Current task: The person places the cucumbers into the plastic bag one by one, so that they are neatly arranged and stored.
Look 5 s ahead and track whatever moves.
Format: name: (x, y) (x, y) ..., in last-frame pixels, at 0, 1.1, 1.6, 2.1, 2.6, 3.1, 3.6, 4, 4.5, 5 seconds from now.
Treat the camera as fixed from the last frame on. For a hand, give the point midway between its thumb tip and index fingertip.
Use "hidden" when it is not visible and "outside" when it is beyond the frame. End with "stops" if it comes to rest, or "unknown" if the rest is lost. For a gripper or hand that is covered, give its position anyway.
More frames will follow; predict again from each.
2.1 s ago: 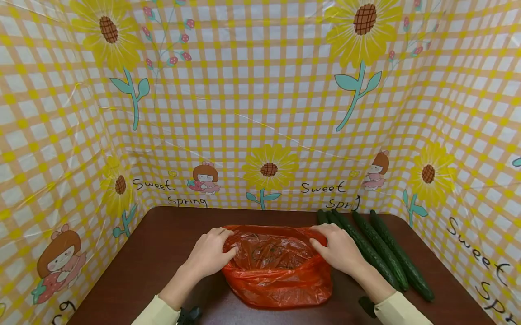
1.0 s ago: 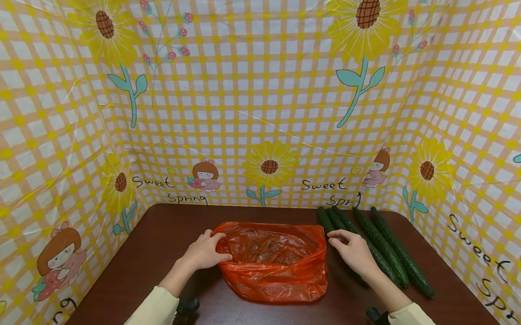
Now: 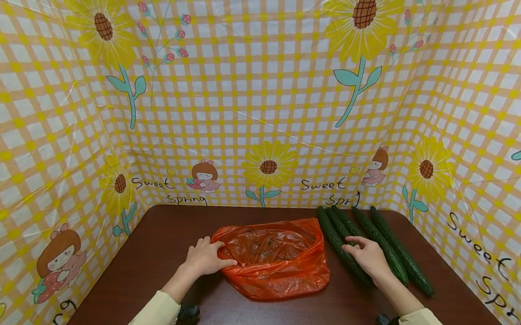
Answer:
right hand: (355, 240) (353, 251) (352, 251) (354, 247) (353, 249) (352, 253) (352, 254) (351, 255) (351, 253) (353, 251)

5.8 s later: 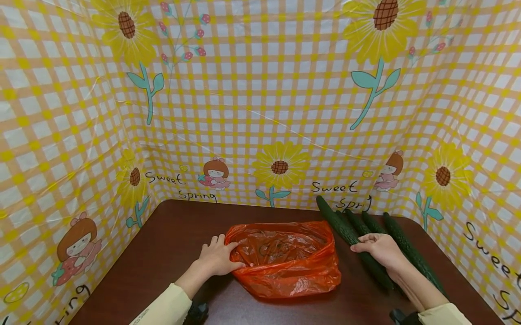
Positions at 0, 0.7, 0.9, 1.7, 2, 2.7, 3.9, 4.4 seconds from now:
dark green cucumber: (353, 240) (330, 230) (323, 230) (298, 236) (290, 241) (284, 246) stops
right hand: (364, 243) (355, 238) (352, 238) (324, 241) (326, 241) (320, 244) (316, 245) (313, 248)

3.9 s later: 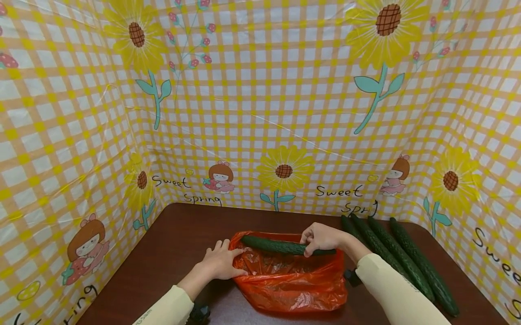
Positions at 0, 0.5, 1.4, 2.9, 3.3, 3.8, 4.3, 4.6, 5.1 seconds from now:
right hand: (320, 250) (317, 253) (314, 253) (316, 245) (317, 246) (316, 245) (318, 231) (327, 224) (341, 223)

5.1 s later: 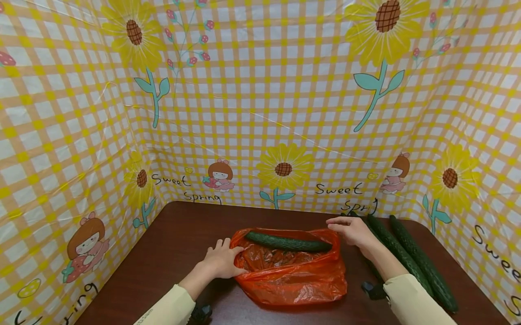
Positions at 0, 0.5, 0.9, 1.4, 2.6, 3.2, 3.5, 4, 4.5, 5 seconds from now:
right hand: (340, 221) (356, 228) (367, 232) (379, 240) (384, 257) (380, 260) (379, 261) (377, 263) stops

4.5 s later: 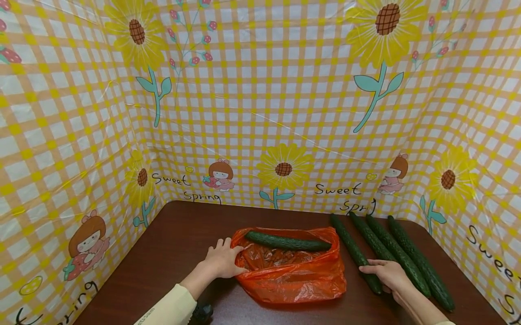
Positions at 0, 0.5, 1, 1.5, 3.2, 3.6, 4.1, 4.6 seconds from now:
dark green cucumber: (356, 253) (356, 253) (356, 254) (356, 251) (352, 234) (341, 231) (325, 227) (306, 229)
right hand: (375, 263) (372, 265) (373, 265) (371, 260) (371, 241) (363, 237) (351, 232) (336, 233)

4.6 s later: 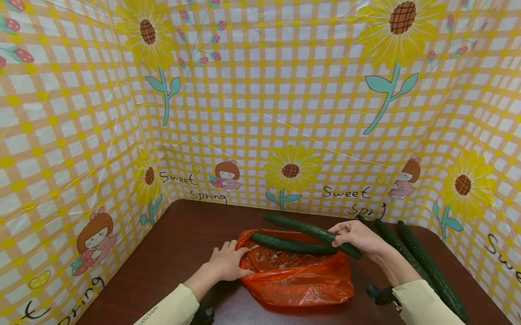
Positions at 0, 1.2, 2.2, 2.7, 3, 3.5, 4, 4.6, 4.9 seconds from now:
dark green cucumber: (313, 232) (295, 245) (292, 249) (291, 253) stops
right hand: (344, 237) (329, 245) (322, 248) (322, 253) (326, 257) (340, 261) (346, 264) (347, 265) (346, 261)

